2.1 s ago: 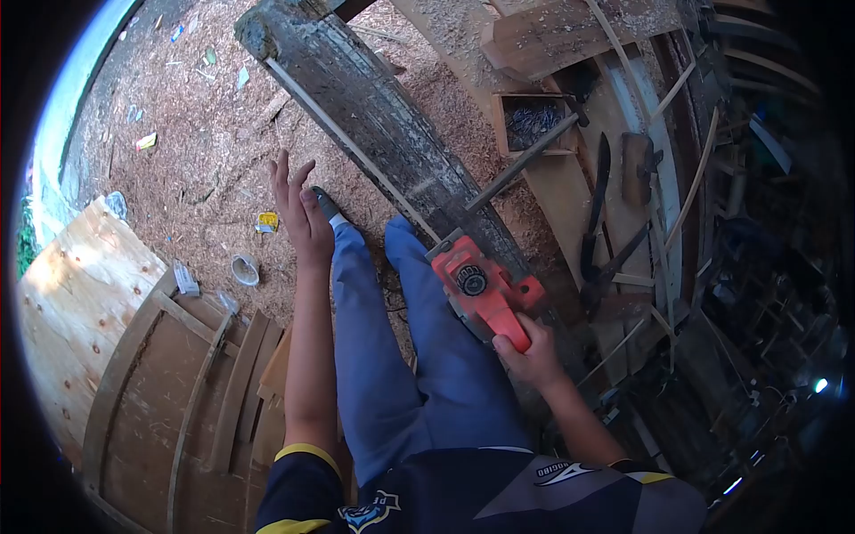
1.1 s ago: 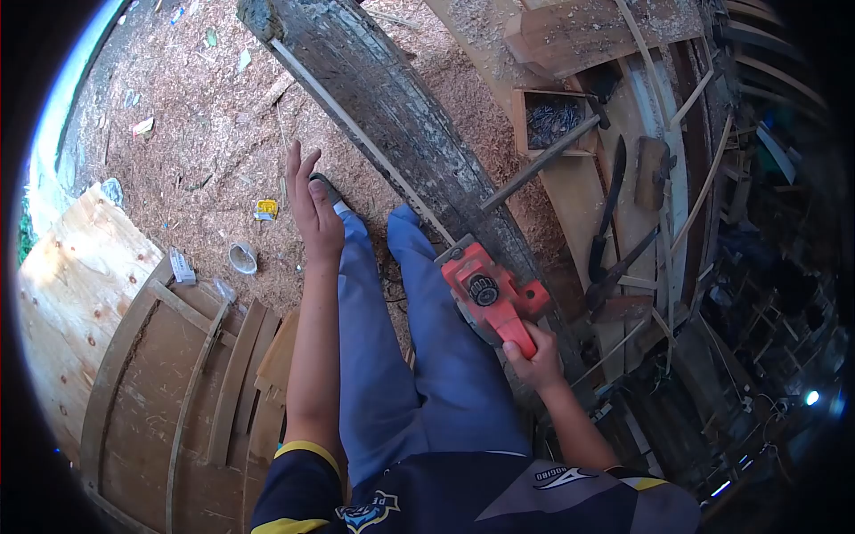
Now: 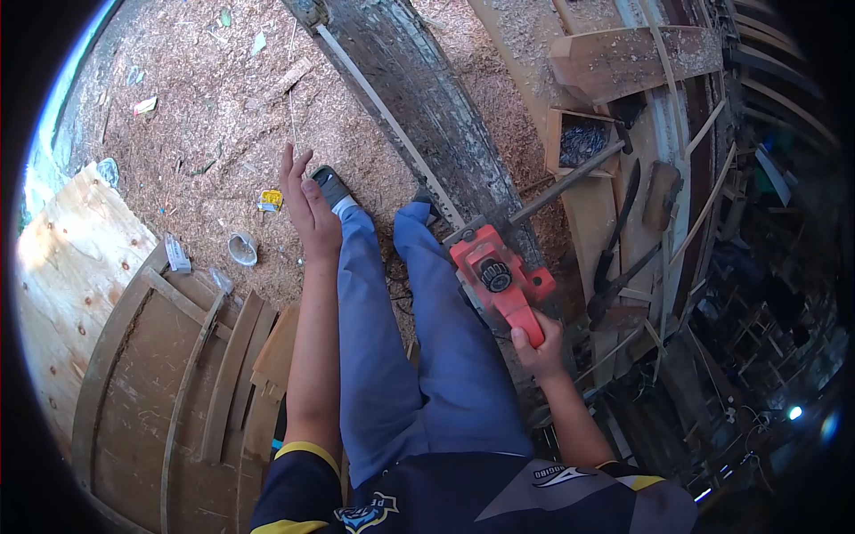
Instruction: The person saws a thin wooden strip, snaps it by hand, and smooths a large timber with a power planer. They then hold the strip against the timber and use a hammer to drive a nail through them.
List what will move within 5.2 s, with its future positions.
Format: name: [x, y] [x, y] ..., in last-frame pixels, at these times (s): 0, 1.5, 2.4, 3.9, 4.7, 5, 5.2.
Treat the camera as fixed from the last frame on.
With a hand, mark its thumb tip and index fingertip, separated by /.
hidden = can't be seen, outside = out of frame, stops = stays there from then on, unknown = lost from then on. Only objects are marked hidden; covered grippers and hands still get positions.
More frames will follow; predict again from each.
red power planer: [501, 280] [565, 256] [591, 259] [570, 266] stops
wooden-handled hammer: [569, 180] [569, 180] [569, 180] [524, 438] [509, 467] [537, 457] [557, 448]
left hand: [307, 177]/[312, 152] [585, 144]/[586, 140] [585, 142]/[585, 140] [518, 406]/[520, 402] [556, 453]/[555, 448] [572, 445]/[572, 440] [585, 435]/[586, 431]
right hand: [514, 328]/[513, 321] [608, 273]/[594, 272] [629, 293]/[647, 289] [500, 460]/[484, 456] [497, 480]/[486, 478] [529, 468]/[519, 467] [549, 458]/[541, 457]

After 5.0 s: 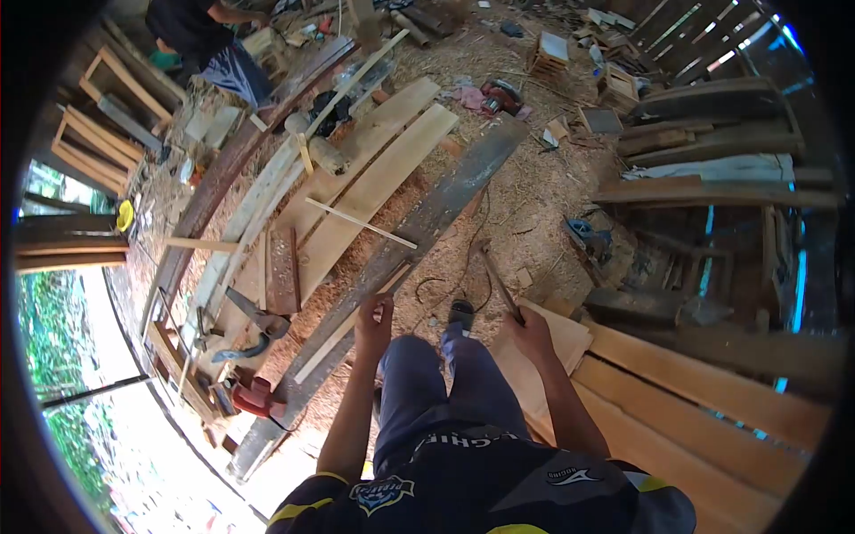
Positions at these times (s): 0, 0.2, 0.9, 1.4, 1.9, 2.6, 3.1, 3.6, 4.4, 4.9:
wooden-handled hammer: [501, 283] [498, 223] [407, 116] [391, 93] [328, 75] [333, 59] [331, 67] [347, 62] [355, 62] [355, 64]
left hand: [390, 301]/[389, 297] [385, 261]/[384, 258] [336, 124]/[329, 112] [335, 121]/[334, 114] [328, 114]/[325, 111] [318, 97]/[315, 93] [327, 104]/[325, 102] [336, 75]/[332, 78] [342, 84]/[345, 82] [344, 86]/[344, 84]
right hand: [505, 314]/[513, 324] [503, 253]/[509, 265] [418, 134]/[424, 141] [399, 109]/[405, 115] [331, 99]/[343, 90] [338, 78]/[342, 72] [339, 83]/[344, 78] [351, 86]/[358, 75] stops

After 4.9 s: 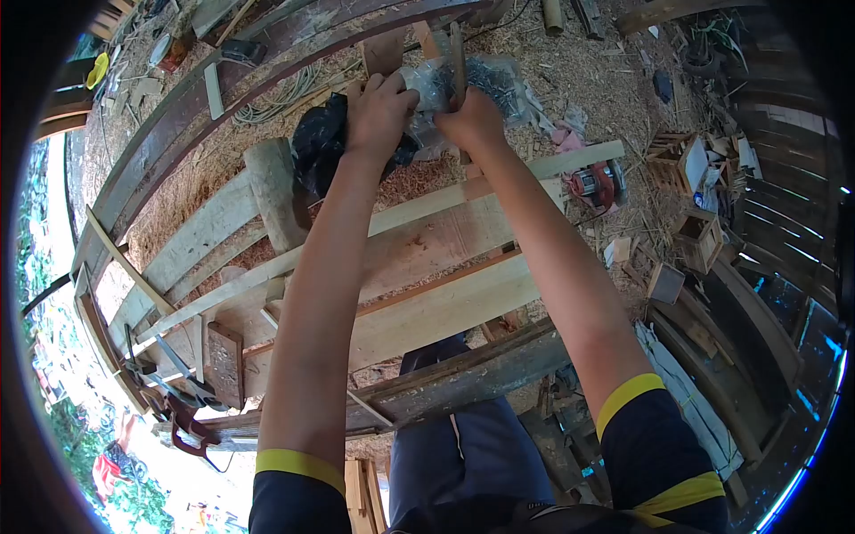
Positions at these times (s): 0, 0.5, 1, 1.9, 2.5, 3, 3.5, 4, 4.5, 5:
wooden-handled hammer: [458, 64] [451, 71] [460, 74] [454, 66] [474, 63] [467, 66] [423, 164] [460, 425] outside outside
clear plastic bag of nails: [470, 91] [466, 94] [442, 113] [464, 92] [467, 93] [464, 97] [464, 100] [464, 100] hidden hidden
left hand: [405, 112]/[408, 106] [359, 107]/[366, 91] [335, 171]/[353, 165] [408, 104]/[412, 103] [408, 109]/[412, 108] [395, 108]/[398, 105] [355, 278]/[351, 272] [391, 480]/[390, 466] outside outside
right hand: [434, 117]/[455, 107] [421, 107]/[442, 104] [428, 131]/[456, 134] [436, 112]/[451, 103] [449, 107]/[459, 104] [440, 109]/[455, 108] [390, 244]/[431, 236] [456, 448]/[470, 445] outside outside

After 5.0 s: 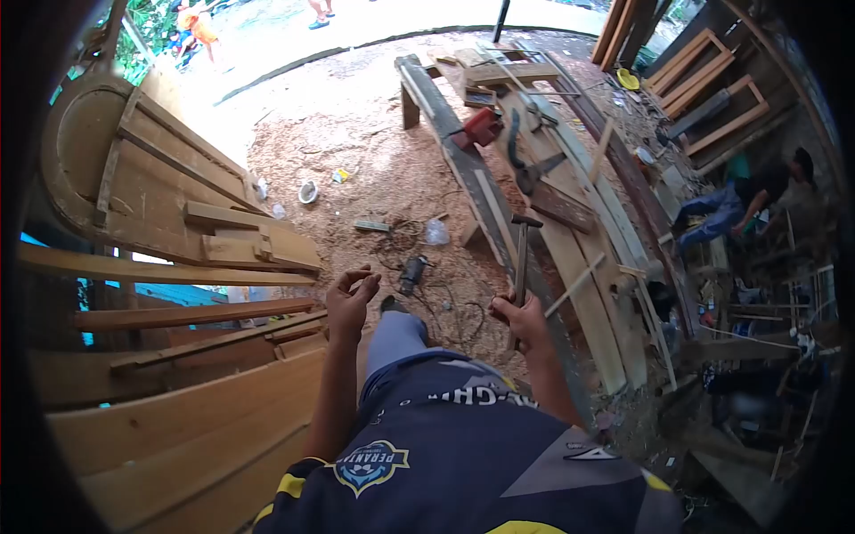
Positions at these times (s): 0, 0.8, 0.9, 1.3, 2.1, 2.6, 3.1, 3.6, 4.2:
wooden-handled hammer: [521, 264] [455, 113] [455, 100] [454, 63] [455, 59] [436, 71] [434, 73] [419, 70] [407, 77]
left hand: [372, 276]/[371, 275] [320, 144]/[318, 143] [340, 130]/[339, 129] [403, 75]/[402, 76] [390, 65]/[390, 64] [397, 66]/[397, 64] stops
right hand: [495, 299]/[507, 296] [434, 135]/[443, 134] [434, 120]/[444, 119] [442, 72]/[447, 74] [440, 67]/[445, 70] [421, 76]/[422, 79] [418, 77]/[419, 79] [408, 72]/[408, 75] [405, 77]/[406, 82]

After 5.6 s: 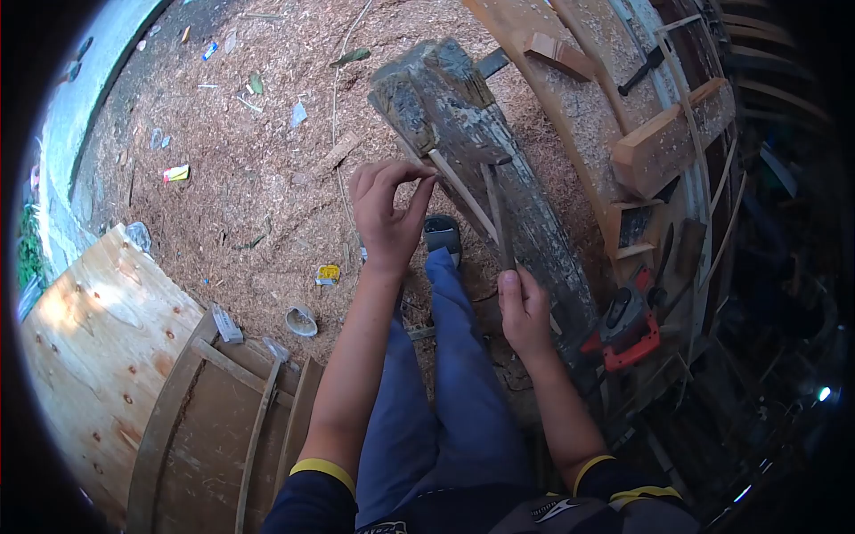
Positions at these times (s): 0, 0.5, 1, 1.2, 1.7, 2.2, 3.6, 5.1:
wooden-handled hammer: [498, 216] [579, 296] [572, 350] [573, 352] [558, 342] [542, 321] [509, 252] [469, 215]
left hand: [428, 179]/[420, 173] [505, 278]/[515, 274] [526, 306]/[535, 308] [509, 291]/[519, 292] [478, 288]/[480, 289] [437, 232]/[430, 226] [428, 163]/[415, 148] [422, 163]/[408, 152]
right hand: [508, 270]/[500, 289] [561, 336]/[541, 348] [555, 382]/[540, 388] [560, 385]/[544, 392] [550, 382]/[534, 392] [539, 367]/[526, 379] [515, 305]/[505, 324] [478, 273]/[469, 291]

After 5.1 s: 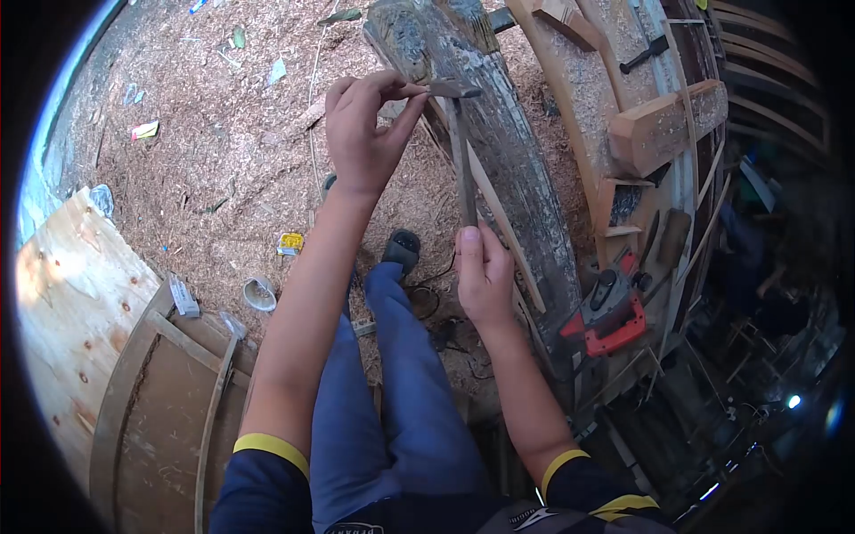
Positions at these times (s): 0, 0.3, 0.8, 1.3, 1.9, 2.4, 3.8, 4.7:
wooden-handled hammer: [462, 160] [455, 161] [471, 161] [455, 162] [483, 178] [464, 169] [478, 162] [495, 168]
left hand: [416, 96]/[404, 77] [413, 98]/[401, 78] [417, 97]/[398, 74] [415, 96]/[399, 76] [416, 134]/[417, 95] [420, 134]/[428, 92] [417, 140]/[431, 92] [416, 142]/[431, 95]
right hand: [469, 226]/[455, 249] [462, 228]/[455, 244] [468, 232]/[452, 253] [459, 228]/[448, 249] [471, 245]/[456, 262] [467, 233]/[452, 258] stops

